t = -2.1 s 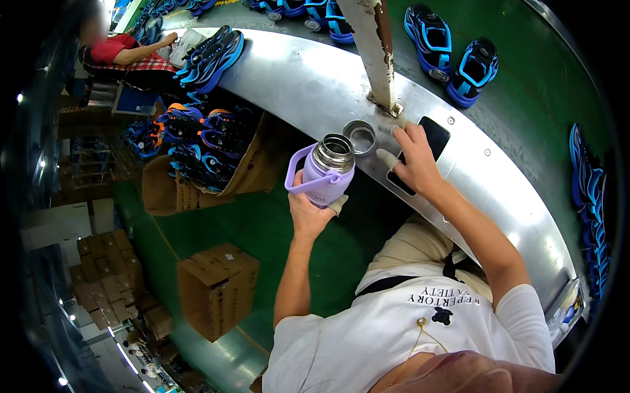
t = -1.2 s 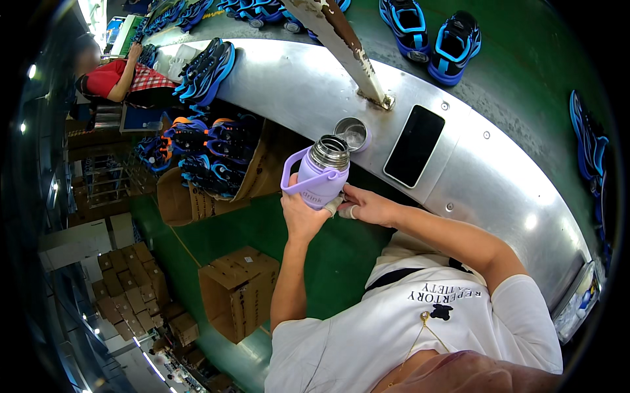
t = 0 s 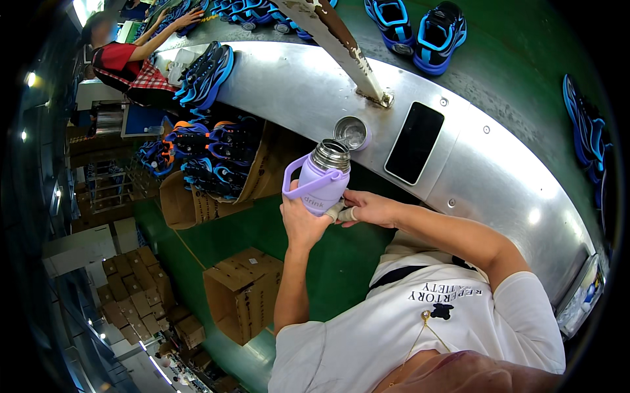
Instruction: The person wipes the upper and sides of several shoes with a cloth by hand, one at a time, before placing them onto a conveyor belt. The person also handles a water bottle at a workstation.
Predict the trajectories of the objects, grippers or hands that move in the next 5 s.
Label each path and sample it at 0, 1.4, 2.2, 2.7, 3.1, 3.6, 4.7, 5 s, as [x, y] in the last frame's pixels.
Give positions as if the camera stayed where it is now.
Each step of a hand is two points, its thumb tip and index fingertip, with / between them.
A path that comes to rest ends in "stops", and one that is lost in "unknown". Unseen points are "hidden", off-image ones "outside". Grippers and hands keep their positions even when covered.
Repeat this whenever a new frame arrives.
purple water bottle: [323, 181] [323, 181] [312, 181] [276, 76] [295, 75] [298, 69] stops
black and blue sneaker: [581, 120] [581, 120] [581, 120] [581, 120] [581, 120] [584, 142] [530, 209] [542, 220]
black and blue sneaker: [595, 147] [595, 147] [595, 147] [595, 147] [595, 147] hidden [571, 269] [570, 274]
left hand: [341, 206]/[309, 180] [338, 207]/[312, 177] [336, 203]/[304, 175] [302, 81]/[252, 80] [318, 72]/[288, 63] [361, 130]/[354, 118] [482, 214]/[513, 205] [500, 225]/[526, 207]
right hand: [338, 216]/[326, 202] [338, 217]/[327, 203] [341, 213]/[325, 198] [415, 183]/[400, 172] [582, 149]/[590, 129] [567, 149]/[572, 161] [530, 247]/[533, 225] [524, 248]/[531, 229]

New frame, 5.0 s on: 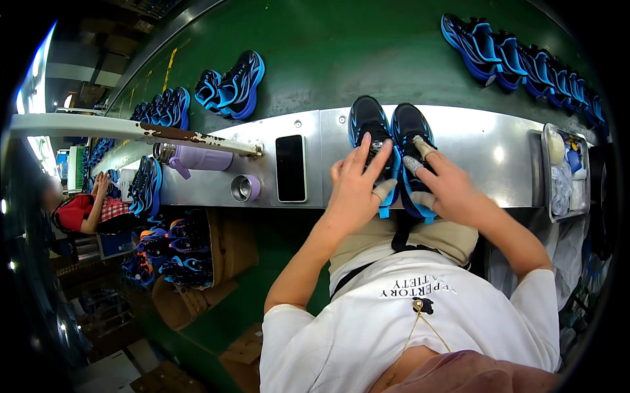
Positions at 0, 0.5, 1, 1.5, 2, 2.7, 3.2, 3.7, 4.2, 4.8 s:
black and blue sneaker: [415, 157] [421, 161] [420, 161] [421, 155] [421, 154] [420, 154] [422, 154] [422, 155] [421, 156] [426, 170]
left hand: [384, 180]/[391, 150] [391, 157]/[388, 141] [383, 162]/[391, 152] [414, 196]/[418, 183] [430, 191]/[437, 186] [429, 195]/[438, 188] [430, 195]/[438, 191] [426, 195]/[437, 192] [434, 192]/[443, 190] [395, 169]/[391, 144]
right hand: [423, 180]/[414, 161] [429, 178]/[425, 158] [432, 175]/[426, 157] [426, 180]/[427, 163] [432, 180]/[430, 162] [428, 185]/[429, 164] [435, 169]/[432, 156] [431, 182]/[432, 169] [439, 177]/[439, 159] [394, 118]/[396, 108]

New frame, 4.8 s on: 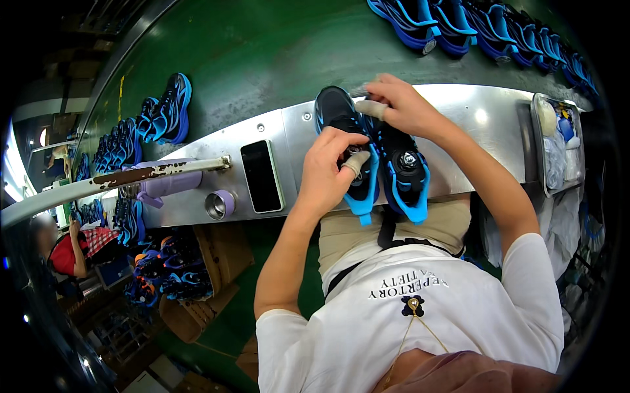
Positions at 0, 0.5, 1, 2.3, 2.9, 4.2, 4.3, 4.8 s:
black and blue sneaker: [348, 149] [349, 154] [349, 155] [336, 148] [335, 151] [337, 156] [340, 160] [254, 69]
black and blue sneaker: [403, 165] [403, 165] [403, 165] [403, 165] [403, 165] [403, 165] [405, 161] [306, 51]
left hand: [369, 165]/[362, 138] [361, 160]/[357, 130] [350, 159]/[351, 125] [349, 179]/[367, 177] [350, 178]/[367, 172] [350, 175]/[366, 168] [399, 205]/[392, 181] [298, 81]/[291, 62]
right hand: [363, 108]/[364, 95] [324, 108]/[322, 88] [323, 108]/[322, 90] [363, 177]/[348, 161] [362, 170]/[353, 150] [351, 160]/[350, 142] [360, 142]/[353, 127] [420, 50]/[419, 38]

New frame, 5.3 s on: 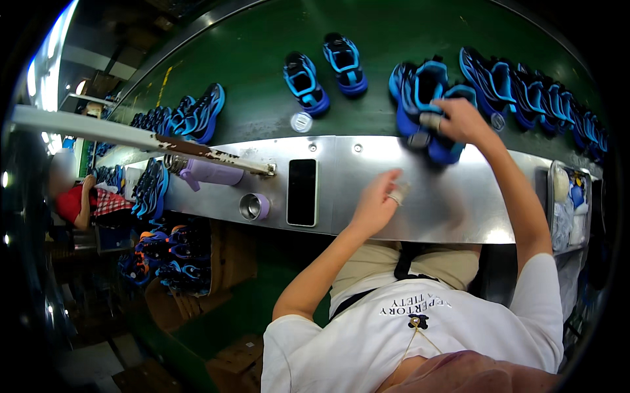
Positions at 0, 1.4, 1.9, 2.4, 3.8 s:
black and blue sneaker: [413, 100] [409, 174] [406, 180] [408, 180] [409, 184]
black and blue sneaker: [451, 126] [451, 205] [451, 216] [452, 216] [454, 209]
left hand: [409, 192]/[404, 173] [423, 211]/[425, 187] [420, 200]/[426, 192] [420, 199]/[428, 183] [446, 249]/[452, 253]
right hand: [424, 121]/[431, 107] [444, 236]/[446, 215] [448, 238]/[444, 218] [445, 226]/[443, 210] [448, 235]/[450, 213]

